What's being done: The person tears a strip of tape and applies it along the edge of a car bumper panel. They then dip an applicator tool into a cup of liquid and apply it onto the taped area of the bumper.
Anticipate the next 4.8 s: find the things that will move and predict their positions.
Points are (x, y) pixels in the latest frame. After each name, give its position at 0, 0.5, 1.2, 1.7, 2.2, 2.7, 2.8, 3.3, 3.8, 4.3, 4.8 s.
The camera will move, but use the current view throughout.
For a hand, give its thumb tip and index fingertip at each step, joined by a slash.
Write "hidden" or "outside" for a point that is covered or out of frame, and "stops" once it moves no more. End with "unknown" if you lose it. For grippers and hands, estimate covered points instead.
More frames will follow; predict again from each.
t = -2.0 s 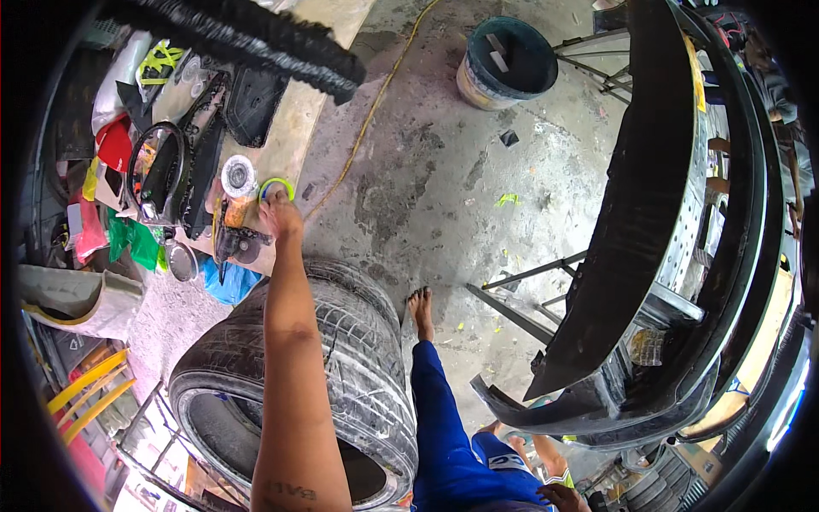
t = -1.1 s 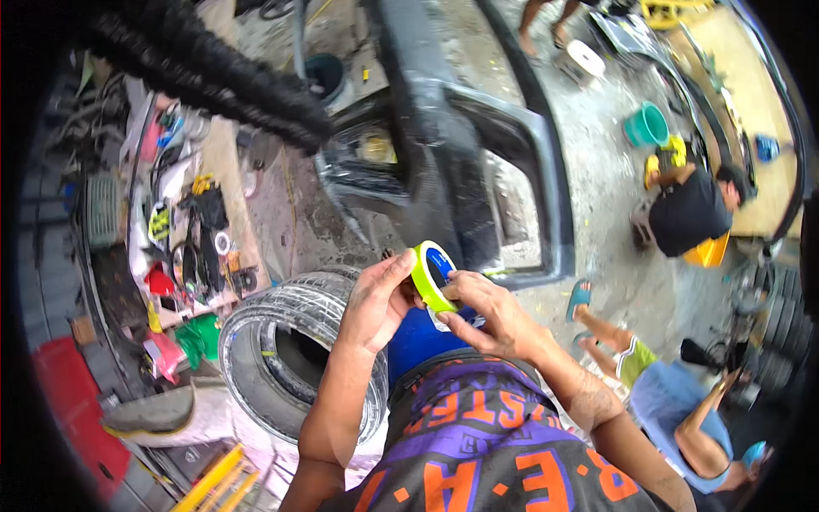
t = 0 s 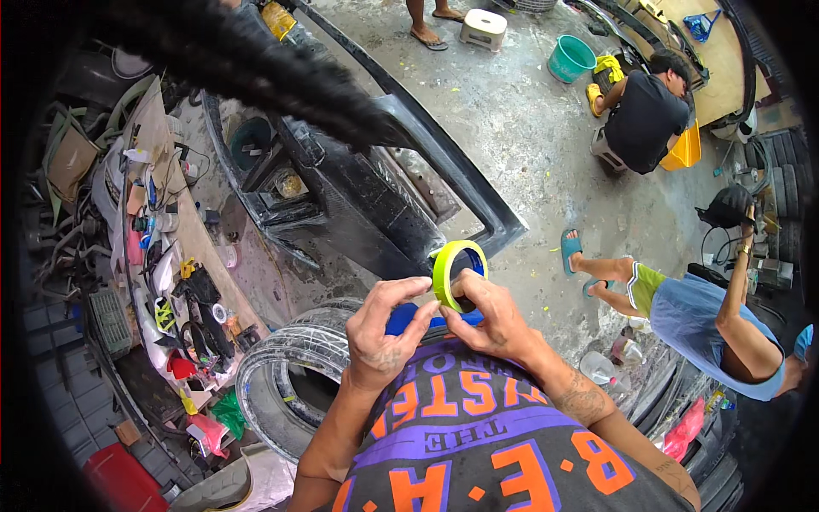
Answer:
neon green tape roll: (459, 275) (466, 282) (468, 292) (465, 304) (475, 300) (479, 318) (476, 316) (488, 303) (458, 308) (472, 291) (481, 295)
short neon green tape scrap: hidden hidden hidden (450, 309) (450, 313) hidden hidden hidden hidden (315, 382) (291, 360)
left hand: (431, 303)/(422, 284) (432, 300)/(434, 292) (438, 300)/(435, 299) (436, 294)/(431, 298) (432, 304)/(429, 278) (449, 318)/(449, 313) (446, 315)/(445, 310) (361, 282)/(357, 280) (299, 361)/(295, 360) (321, 370)/(300, 370) (296, 352)/(283, 359)
right hand: (447, 311)/(456, 301) (451, 314)/(461, 303) (458, 317)/(471, 307) (459, 305)/(458, 289) (465, 301)/(470, 295) (462, 322)/(466, 317) (461, 319)/(463, 317) (491, 290)/(482, 293) (450, 309)/(447, 303) (466, 272)/(467, 270) (477, 275)/(479, 272)

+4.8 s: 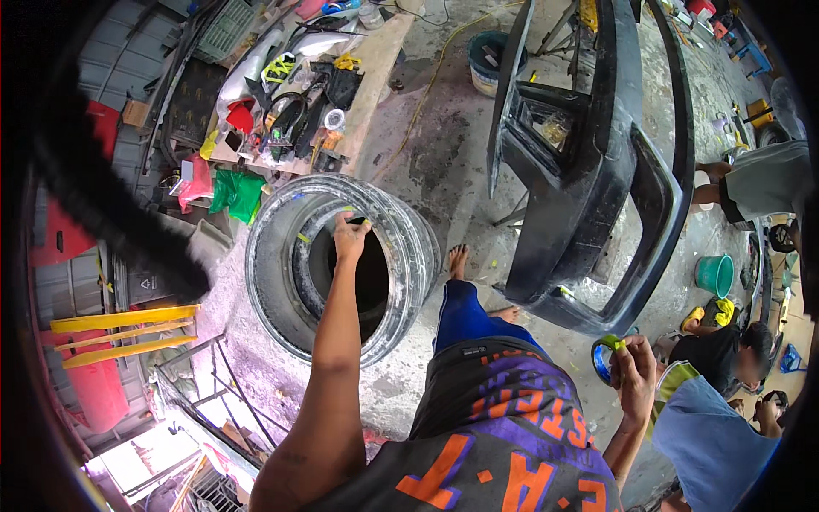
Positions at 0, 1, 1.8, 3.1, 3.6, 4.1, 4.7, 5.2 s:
neon green tape roll: (609, 358) (605, 344) (585, 355) (621, 381) (608, 278) (595, 252) (603, 252) (603, 252)
short neon green tape scrap: (367, 224) (361, 203) stops
long neon green tape strip: hidden hidden hidden (559, 386) (506, 235) (486, 278) (555, 321) (576, 315)
left hand: (367, 220)/(349, 212) (350, 201)/(350, 205) (557, 341)/(552, 340) (543, 377)/(537, 370) (488, 224)/(475, 222) (472, 270)/(464, 267) (548, 316)/(546, 317) (536, 304)/(540, 278)
right hand: (624, 345)/(623, 345) (608, 343)/(604, 334) (560, 370)/(575, 345) (577, 416)/(587, 407) (588, 281)/(591, 282) (579, 260)/(580, 255) (567, 325)/(558, 326) (590, 316)/(585, 318)

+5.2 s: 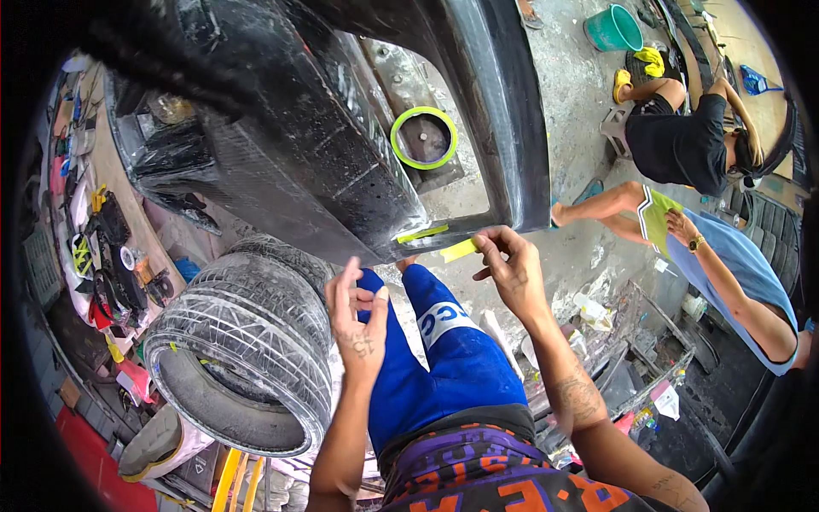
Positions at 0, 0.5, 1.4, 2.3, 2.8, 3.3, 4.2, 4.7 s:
long neon green tape strip: (458, 250) (439, 256) (419, 248) (430, 232) (430, 232) (428, 232) (424, 233) (413, 236)
left hand: (385, 292)/(357, 261) (425, 277)/(427, 264) (398, 258)/(398, 255) (413, 233)/(414, 228) (413, 235)/(415, 230) (414, 236)/(417, 229) (411, 238)/(410, 233) (394, 242)/(391, 235)
right hand: (480, 236)/(476, 239) (457, 240)/(457, 247) (460, 258)/(458, 237) (446, 241)/(442, 227) (448, 242)/(447, 223) (444, 250)/(440, 228) (443, 253)/(440, 235) (438, 254)/(437, 236)

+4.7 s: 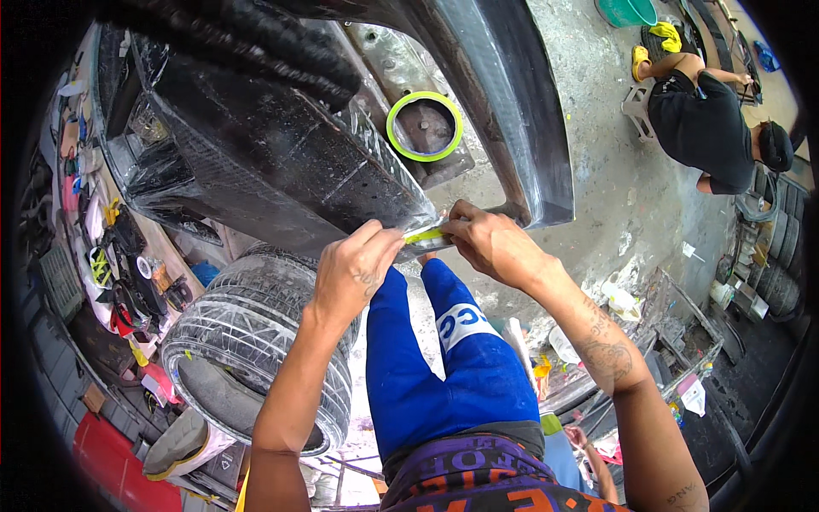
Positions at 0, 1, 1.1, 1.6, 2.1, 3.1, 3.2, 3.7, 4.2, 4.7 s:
long neon green tape strip: (424, 236) (439, 231) (438, 231) (438, 230) (444, 228) (440, 231) (438, 231) (436, 232) (430, 233) (426, 235)
left hand: (402, 243)/(399, 236) (421, 237)/(422, 229) (421, 235)/(420, 229) (418, 230)/(421, 220) (434, 217)/(434, 207) (414, 238)/(417, 227) (415, 238)/(418, 227) (415, 241)/(419, 231) (412, 246)/(415, 235) (409, 247)/(409, 233)
right hand: (453, 253)/(451, 234) (464, 233)/(457, 222) (462, 233)/(458, 224) (462, 230)/(462, 224) (463, 231)/(460, 213) (461, 248)/(459, 216) (457, 254)/(456, 220) (454, 254)/(452, 225) stops

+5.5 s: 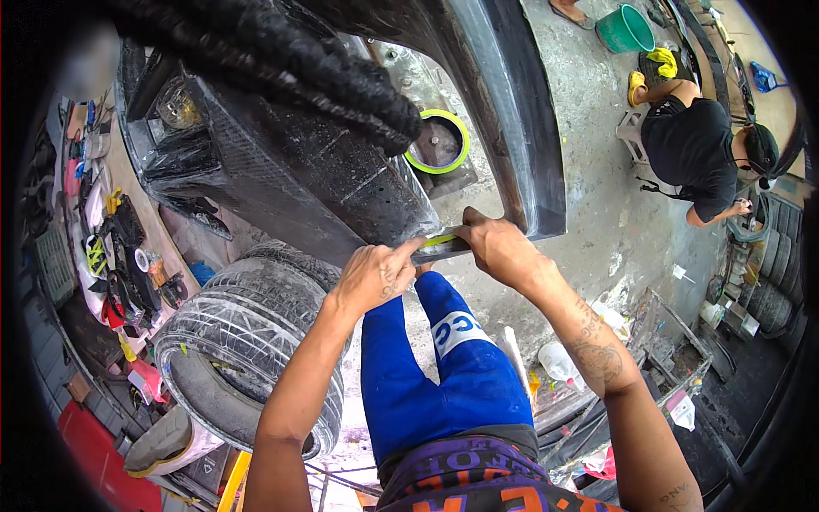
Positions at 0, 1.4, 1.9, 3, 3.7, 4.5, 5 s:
clear ribbed plastic cup: (180, 106) (180, 106) (180, 106) (199, 103) (183, 117) (382, 248) (474, 253)
thin metal applicator tool: hidden (226, 420) hidden (167, 100) (155, 122) (328, 261) (423, 274)
left hand: (406, 263)/(421, 239) (219, 411)/(218, 403) (236, 333)/(239, 336) (172, 84)/(167, 102) (150, 117)/(148, 132) (299, 263)/(290, 282) (387, 277)/(381, 292)
right hand: (468, 244)/(470, 241) (460, 231)/(435, 223) (406, 283)/(382, 266) (215, 116)/(234, 126) (196, 114)/(225, 123) (409, 277)/(439, 180) (489, 260)/(502, 217)

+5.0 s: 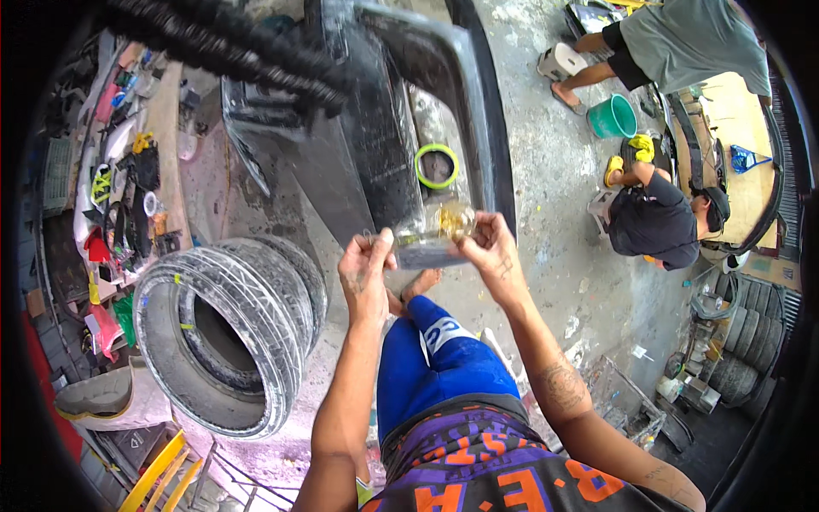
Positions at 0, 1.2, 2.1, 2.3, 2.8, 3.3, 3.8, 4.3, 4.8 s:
clear ribbed plastic cup: (449, 221) (475, 280) (479, 292) stops
left hand: (387, 235)/(380, 245) (383, 259)/(383, 270) (390, 257)/(389, 270) (390, 257)/(389, 270) (403, 263)/(397, 270) (407, 265)/(401, 267) (412, 265)/(407, 265) (416, 265)/(412, 264) (409, 264)/(405, 263)
right hand: (457, 235)/(470, 217) (485, 296)/(486, 268) (487, 310)/(487, 282) stops

